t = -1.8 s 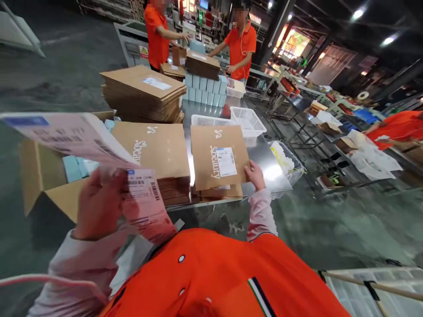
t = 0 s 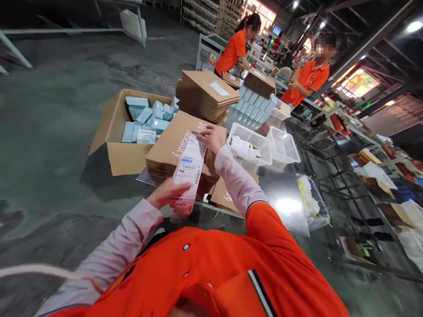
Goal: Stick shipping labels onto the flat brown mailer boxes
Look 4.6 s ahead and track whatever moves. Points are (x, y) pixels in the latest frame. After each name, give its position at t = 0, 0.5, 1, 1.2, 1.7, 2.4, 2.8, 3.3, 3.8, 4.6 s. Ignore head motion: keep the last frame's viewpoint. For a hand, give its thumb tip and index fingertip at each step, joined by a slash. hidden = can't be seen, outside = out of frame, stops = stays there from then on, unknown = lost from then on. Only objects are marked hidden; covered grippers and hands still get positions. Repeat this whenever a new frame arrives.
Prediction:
strip of shipping labels: (188, 173) (158, 164) (168, 127) (179, 152) (195, 194) (188, 187) (191, 180) (167, 156) (174, 131) (192, 192)
flat brown mailer box: (182, 141) (182, 141) (225, 134) (250, 163) (242, 187) (242, 187) (242, 187) (242, 187) (242, 187) hidden
flat brown mailer box: hidden hidden hidden (194, 147) (194, 147) (194, 147) (194, 147) (194, 147) (251, 159) (257, 201)
left hand: (194, 186)/(193, 181) (161, 155)/(159, 162) (172, 149)/(171, 146) (181, 158)/(180, 153) (202, 181)/(197, 178) (191, 173)/(186, 179) (192, 197)/(192, 192) (162, 144)/(158, 147) (176, 146)/(175, 147) (196, 172)/(188, 181)
right hand: (197, 136)/(201, 132) (188, 181)/(185, 181) (252, 168)/(252, 161) (264, 182)/(272, 180) (199, 183)/(201, 172) (190, 171)/(191, 169) (197, 139)/(207, 128) (207, 164)/(205, 162) (268, 184)/(272, 178) (193, 171)/(195, 174)

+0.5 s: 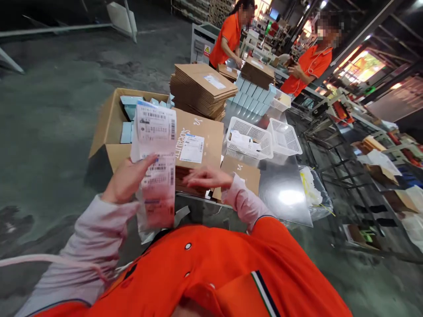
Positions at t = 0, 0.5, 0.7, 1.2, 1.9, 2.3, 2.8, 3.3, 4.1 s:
strip of shipping labels: (156, 163) (163, 124) (176, 150) (195, 191) (188, 184) (191, 177) (166, 154) (170, 128) (192, 189)
flat brown mailer box: (193, 141) (223, 128) (250, 157) (243, 182) (243, 182) (243, 182) (243, 182) (243, 182) hidden
flat brown mailer box: hidden hidden (191, 144) (191, 144) (191, 144) (191, 144) (191, 144) (251, 153) (257, 196)
left hand: (159, 154)/(158, 160) (169, 147)/(168, 144) (178, 156)/(177, 151) (202, 178)/(197, 175) (191, 171)/(186, 176) (193, 194)/(193, 189) (160, 142)/(155, 145) (173, 144)/(172, 145) (195, 169)/(188, 178)
right hand: (187, 178)/(186, 179) (253, 162)/(252, 155) (265, 176)/(274, 172) (199, 180)/(200, 169) (189, 168)/(190, 166) (195, 135)/(205, 123) (207, 160)/(205, 158) (269, 177)/(274, 170) (192, 168)/(194, 170)

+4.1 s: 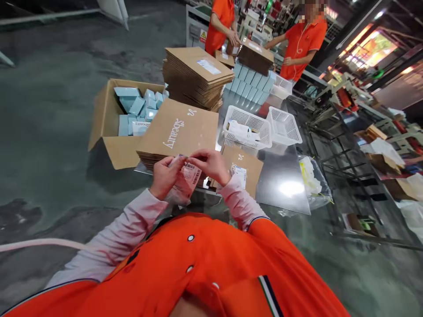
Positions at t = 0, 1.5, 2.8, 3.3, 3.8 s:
strip of shipping labels: (186, 178) (160, 132) (173, 184) (172, 166) (171, 143)
flat brown mailer box: (181, 131) (248, 152) (240, 167) (240, 167) hidden
flat brown mailer box: hidden (181, 132) (181, 132) (212, 148) (243, 164)
left hand: (188, 158)/(182, 167) (160, 143)/(156, 144) (172, 201)/(170, 204) unknown
right hand: (185, 157)/(188, 159) (264, 167)/(271, 163) (179, 135)/(183, 122) unknown

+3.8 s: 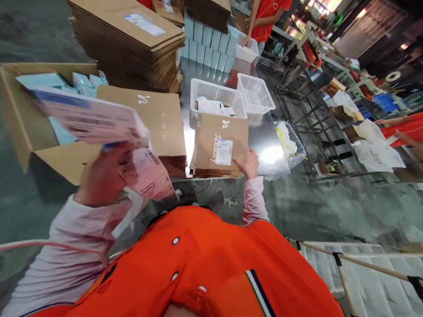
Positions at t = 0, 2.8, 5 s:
strip of shipping labels: (122, 141) (156, 140) (133, 135)
flat brown mailer box: (151, 119) (219, 150) hidden
flat brown mailer box: hidden (127, 126) (219, 146)
left hand: (146, 154)/(143, 151) (161, 156)/(156, 147) (138, 147)/(137, 146)
right hand: (230, 154)/(241, 144) (212, 162)/(220, 151) (222, 154)/(230, 146)

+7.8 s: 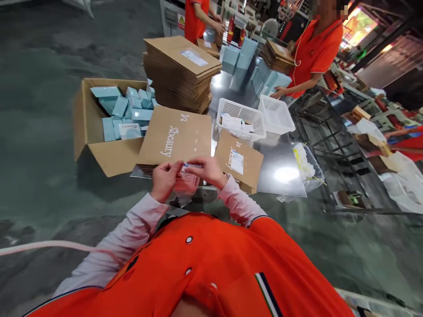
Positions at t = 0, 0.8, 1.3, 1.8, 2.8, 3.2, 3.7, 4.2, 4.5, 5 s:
strip of shipping labels: (187, 179) (178, 176) (180, 163) (183, 146) (179, 175) (179, 188) (158, 152) (175, 163) (190, 173) (179, 174)
flat brown mailer box: (177, 137) (177, 137) (181, 138) (238, 155) (239, 162) (239, 162) (239, 162) hidden hidden hidden
flat brown mailer box: hidden hidden hidden (175, 139) (175, 139) (175, 139) (182, 139) (239, 158) (240, 162) (240, 162)
left hand: (182, 162)/(177, 171) (182, 191)/(181, 191) unknown
right hand: (185, 167)/(185, 166) (177, 130)/(182, 122) (197, 153)/(199, 150) (244, 166)/(252, 158) (181, 146)/(184, 147) (174, 141)/(178, 129) (197, 157)/(202, 153) (241, 166)/(246, 160) (187, 172)/(186, 162) (180, 145)/(179, 145)

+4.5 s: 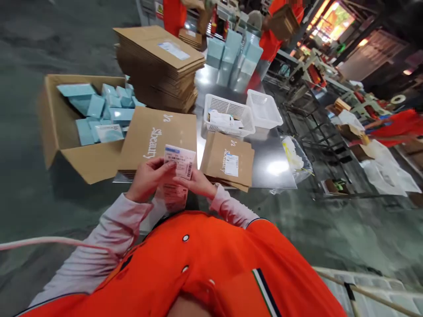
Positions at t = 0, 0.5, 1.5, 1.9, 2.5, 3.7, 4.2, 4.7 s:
strip of shipping labels: (176, 174) (166, 176) (138, 145) (156, 140) (169, 180) hidden (136, 138) (165, 182)
flat brown mailer box: (160, 139) (160, 139) hidden hidden (230, 162) (230, 162) (230, 162) hidden
flat brown mailer box: hidden hidden hidden (182, 143) (182, 143) (167, 142) (227, 150) (229, 159)
left hand: (180, 166)/(177, 163) (173, 168)/(169, 169) (134, 143)/(133, 145) (162, 156)/(160, 154) (171, 170)/(168, 175) unknown
right hand: (174, 174)/(173, 164) (164, 146)/(163, 145) unknown

